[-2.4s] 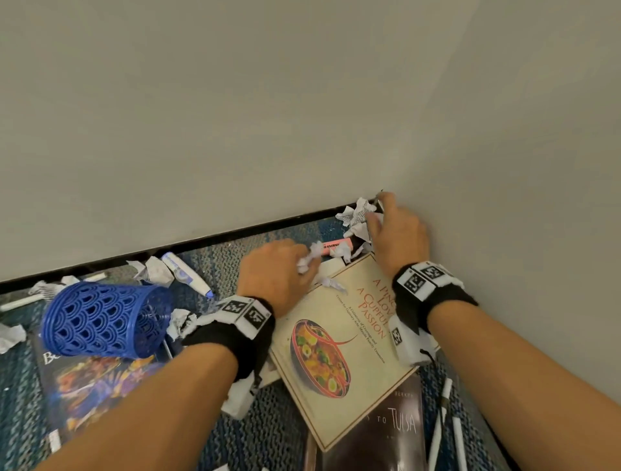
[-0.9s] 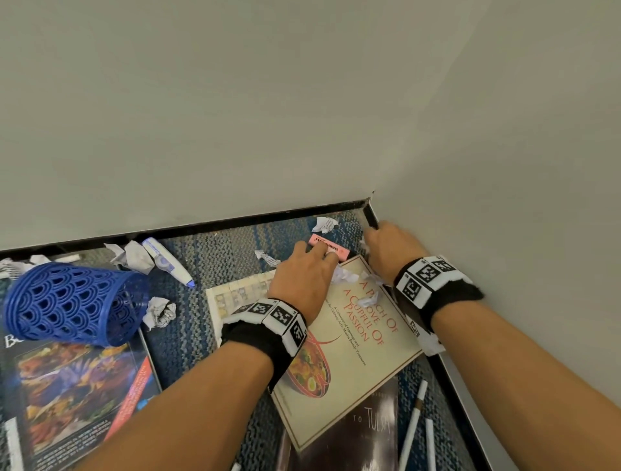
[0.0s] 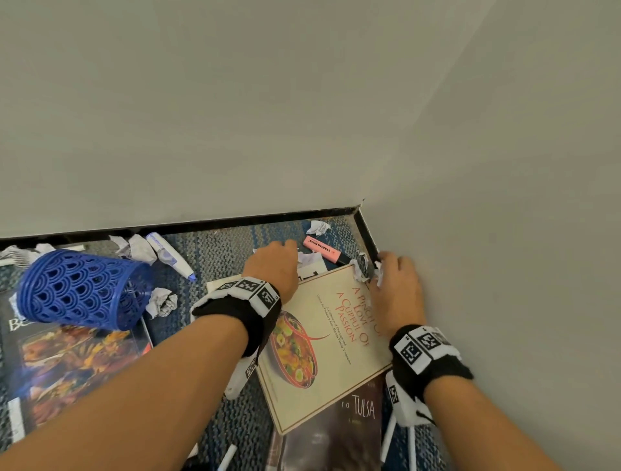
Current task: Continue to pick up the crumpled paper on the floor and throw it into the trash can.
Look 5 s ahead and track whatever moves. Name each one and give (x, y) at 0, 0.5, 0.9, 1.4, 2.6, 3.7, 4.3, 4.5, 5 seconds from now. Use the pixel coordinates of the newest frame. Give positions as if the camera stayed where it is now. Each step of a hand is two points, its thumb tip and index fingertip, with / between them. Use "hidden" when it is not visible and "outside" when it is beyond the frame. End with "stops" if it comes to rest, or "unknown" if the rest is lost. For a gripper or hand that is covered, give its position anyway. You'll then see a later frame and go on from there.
cream cookbook with soup bowl cover: (320, 348) (300, 363) (284, 381) stops
handful of crumpled paper: (303, 259) (291, 264) (283, 266) (313, 284) (260, 254) (253, 248) outside outside hidden
handful of crumpled paper: (369, 271) (369, 323) (391, 296) (359, 332) (358, 304) (347, 229) outside hidden hidden
left hand: (290, 267)/(289, 249) (296, 272)/(277, 250) (275, 273)/(265, 250) (321, 299)/(316, 280) (257, 250)/(249, 236) (253, 257)/(240, 252) outside outside unknown
right hand: (371, 275)/(378, 254) (351, 319)/(357, 321) (375, 287)/(381, 298) (357, 328)/(372, 319) (352, 311)/(348, 298) (330, 237)/(343, 243) outside unknown

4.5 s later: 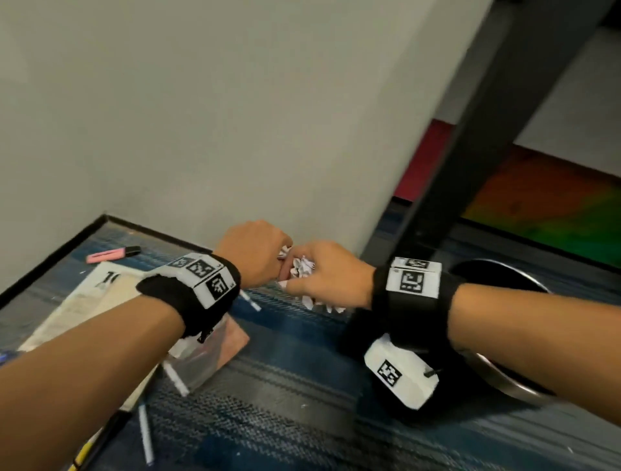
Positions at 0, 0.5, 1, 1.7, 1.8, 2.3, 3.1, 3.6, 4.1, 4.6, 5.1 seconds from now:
pink highlighter: (113, 254) (113, 254) (113, 254) (113, 254) (113, 254) (113, 254) (84, 266) (71, 261) (82, 264) stops
handful of crumpled paper: (284, 253) (536, 262) (501, 331) hidden hidden hidden hidden hidden hidden hidden hidden
handful of crumpled paper: (304, 268) (600, 293) (511, 294) hidden hidden hidden hidden hidden hidden hidden hidden
left hand: (292, 259)/(284, 258) (564, 262)/(513, 278) (519, 256)/(477, 295) (216, 285)/(188, 291) (181, 287)/(150, 293) (93, 328)/(75, 334) outside outside outside outside outside
right hand: (284, 285)/(284, 282) (563, 308)/(563, 302) (512, 270)/(501, 283) (272, 303)/(282, 283) (243, 307)/(259, 286) (115, 290)/(137, 271) (74, 273)/(80, 270) (63, 256)/(71, 252) outside outside outside

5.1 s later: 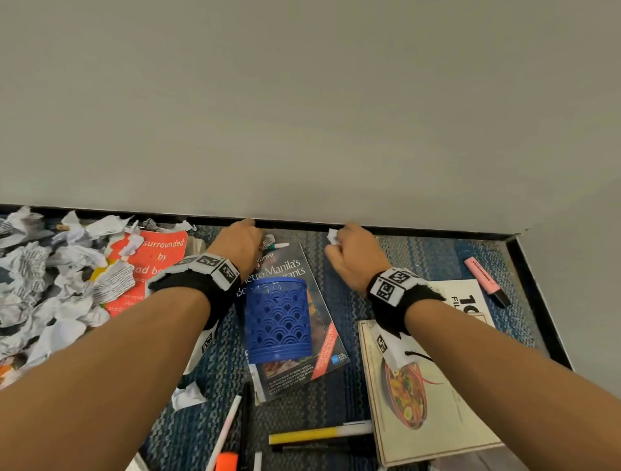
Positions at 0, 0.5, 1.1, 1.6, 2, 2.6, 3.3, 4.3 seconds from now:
red paperback book: (146, 264) (146, 264) (146, 264) (146, 264) (130, 290) (140, 301) stops
handful of crumpled paper: (267, 242) (246, 243) (214, 245) (174, 293) (139, 336) (78, 409) hidden outside
handful of crumpled paper: (334, 237) (308, 246) (298, 275) (221, 244) hidden hidden hidden outside
left hand: (261, 245)/(256, 243) (242, 238)/(232, 243) (197, 274)/(201, 268) (195, 387)/(207, 352) (114, 364)/(92, 364) (76, 452)/(87, 425) outside outside
right hand: (329, 242)/(340, 253) (308, 236)/(302, 249) (299, 280)/(300, 267) (236, 258)/(222, 228) (244, 267)/(246, 255) (179, 317)/(208, 307) outside outside

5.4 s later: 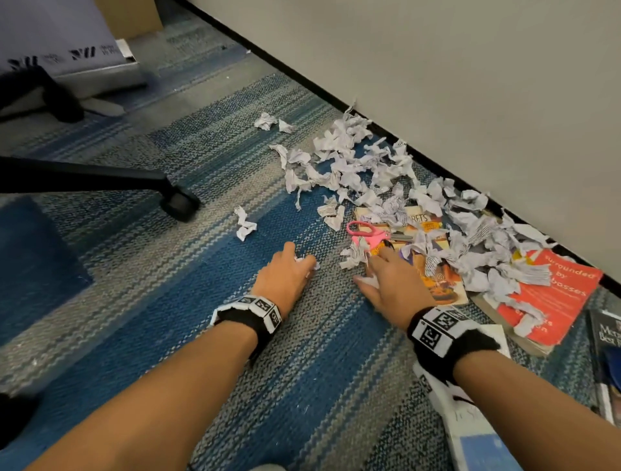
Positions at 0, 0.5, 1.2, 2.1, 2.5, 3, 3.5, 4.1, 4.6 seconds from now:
handful of crumpled paper: (309, 263) (252, 213) (302, 154) (357, 192) (486, 191) outside hidden hidden hidden
handful of crumpled paper: (368, 282) (329, 265) (358, 167) (381, 178) (574, 220) outside hidden hidden hidden
left hand: (308, 273)/(305, 265) (247, 223)/(242, 214) (308, 163)/(299, 163) (363, 186)/(362, 176) (492, 189)/(482, 185) outside unknown
right hand: (356, 279)/(371, 277) (325, 283)/(337, 270) (359, 171)/(362, 156) (383, 188)/(379, 174) (554, 235)/(555, 215) outside unknown

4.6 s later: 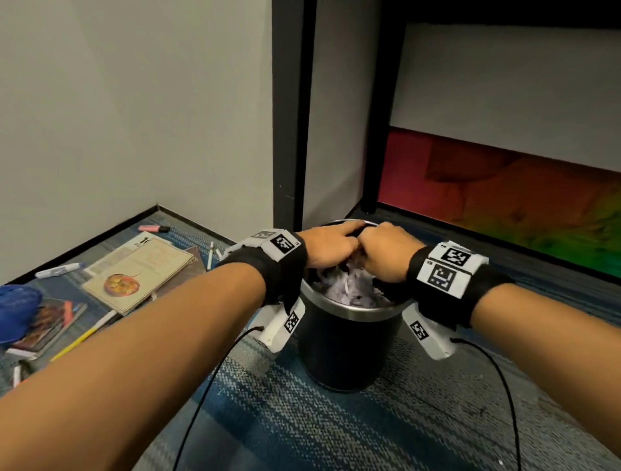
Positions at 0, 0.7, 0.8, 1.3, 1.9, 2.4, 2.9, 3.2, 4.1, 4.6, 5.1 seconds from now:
left hand: (354, 245)/(369, 225) outside outside outside outside outside outside outside outside unknown
right hand: (356, 256)/(359, 252) (20, 270)/(33, 244) outside outside outside outside outside outside outside outside outside

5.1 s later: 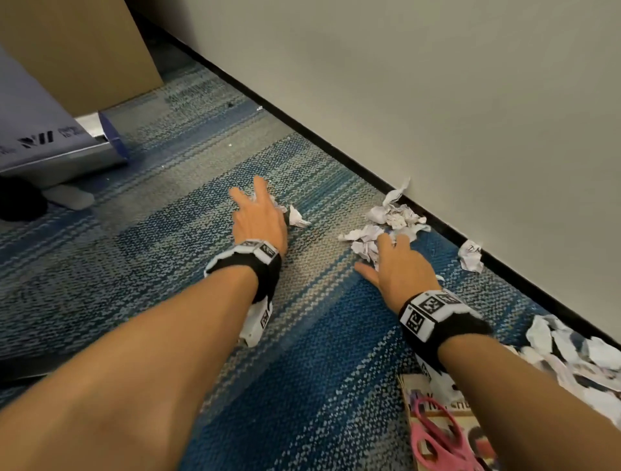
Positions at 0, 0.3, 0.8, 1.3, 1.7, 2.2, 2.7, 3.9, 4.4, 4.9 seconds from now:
handful of crumpled paper: (279, 210) (296, 206) (390, 216) (393, 224) (339, 218) (344, 221) (364, 268) hidden hidden hidden
handful of crumpled paper: (374, 251) (385, 258) (385, 298) (443, 339) (443, 343) (468, 333) (516, 352) hidden hidden hidden
left hand: (272, 209)/(260, 189) (313, 209)/(293, 204) (406, 224)/(406, 193) (399, 245)/(396, 233) (344, 226)/(328, 202) (344, 237)/(346, 222) (374, 259)/(359, 257) unknown
right hand: (356, 265)/(381, 247) (364, 268)/(390, 246) (384, 313)/(388, 286) (442, 351)/(447, 334) (443, 353)/(449, 341) (464, 343)/(488, 333) (513, 355)/(545, 363) unknown

